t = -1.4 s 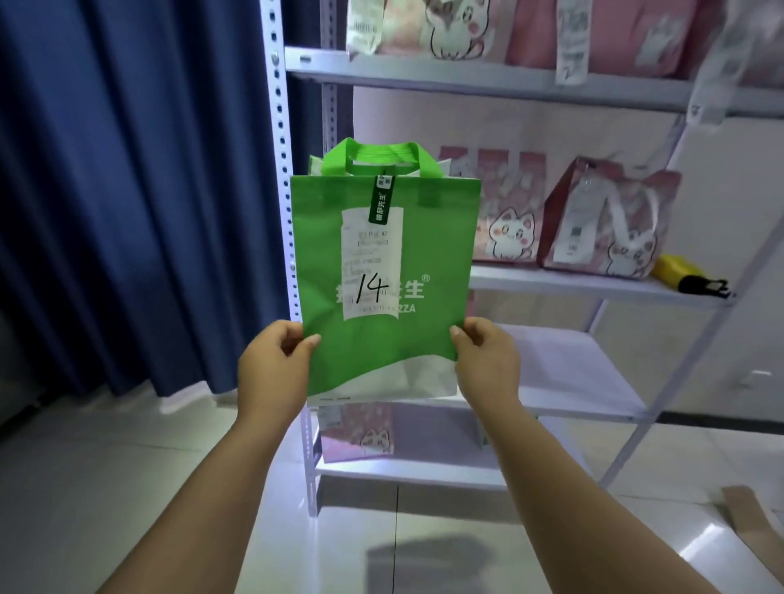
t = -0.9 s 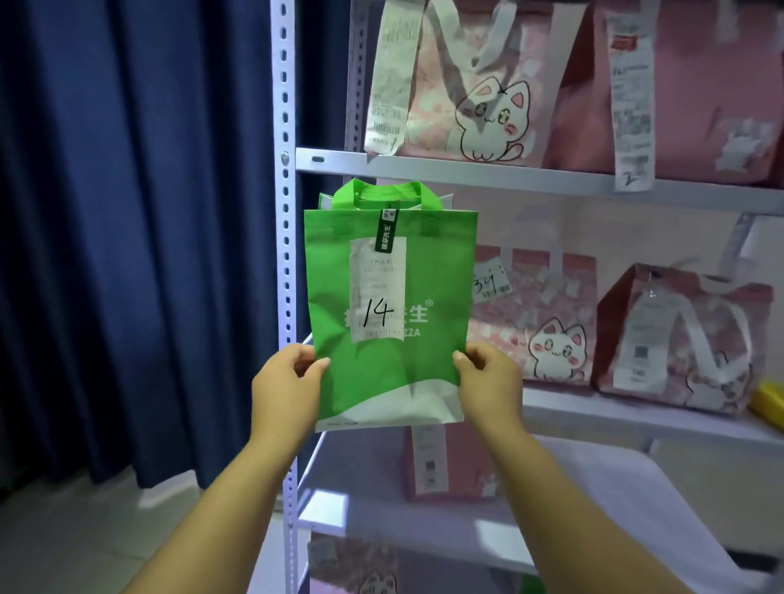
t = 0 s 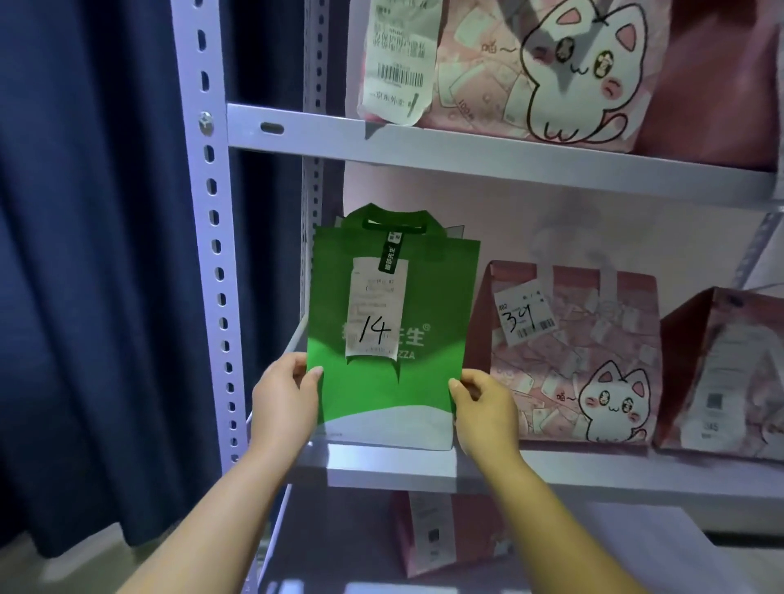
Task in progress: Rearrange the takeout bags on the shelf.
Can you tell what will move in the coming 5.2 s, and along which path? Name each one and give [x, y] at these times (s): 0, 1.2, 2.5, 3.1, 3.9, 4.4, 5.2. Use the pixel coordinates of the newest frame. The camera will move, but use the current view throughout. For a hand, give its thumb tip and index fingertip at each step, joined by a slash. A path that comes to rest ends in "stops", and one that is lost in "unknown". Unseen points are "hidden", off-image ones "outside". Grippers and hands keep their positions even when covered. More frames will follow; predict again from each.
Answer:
plain pink bag with receipt 366: [451, 529] [451, 529] [451, 529] [460, 507] [383, 523] stops
left hand: [314, 367]/[316, 361] [414, 544]/[412, 531] outside/[424, 576] [428, 573]/[411, 547] [341, 593]/[331, 576] outside outside
right hand: [454, 379]/[450, 374] [556, 571]/[554, 579] [528, 584]/[530, 580] [495, 571]/[505, 545] outside/[446, 580] outside outside

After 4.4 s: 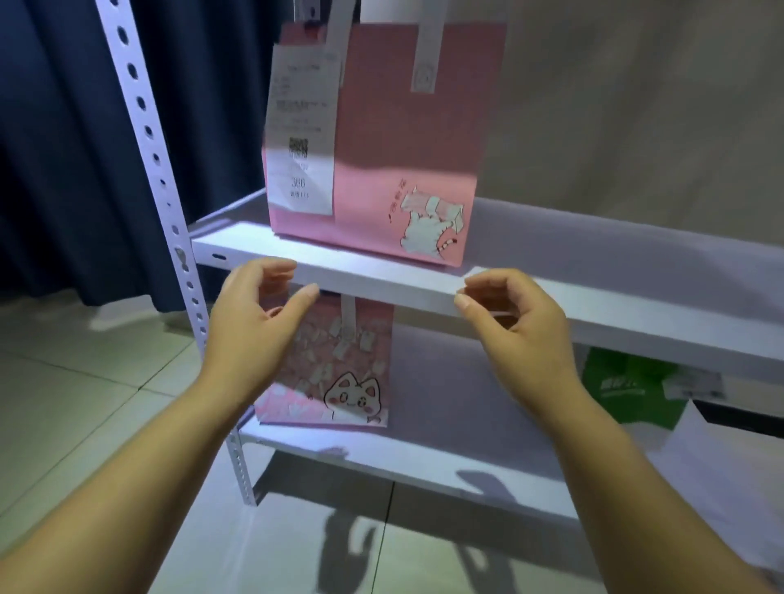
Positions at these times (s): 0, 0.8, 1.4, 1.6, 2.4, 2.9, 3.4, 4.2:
pink patterned cat bag with small label: [331, 361] [329, 360] [355, 363] [355, 365] [318, 365] stops
green Mister Pizza bag with barcode label: [635, 394] [635, 394] [635, 394] [635, 394] [635, 394] [635, 394] [704, 417] [580, 450]
left hand: [312, 284]/[299, 264] [291, 413]/[262, 386] [300, 394]/[281, 389] [302, 396]/[282, 387] [489, 439]/[481, 425] [579, 430]/[557, 406] [569, 428]/[559, 407] [472, 449]/[462, 428]
right hand: [459, 296]/[463, 283] [377, 410]/[385, 402] [393, 414]/[392, 416] [390, 415]/[392, 415] [573, 468]/[575, 464] [654, 441]/[681, 428] [640, 449]/[650, 432] [554, 478]/[556, 453]

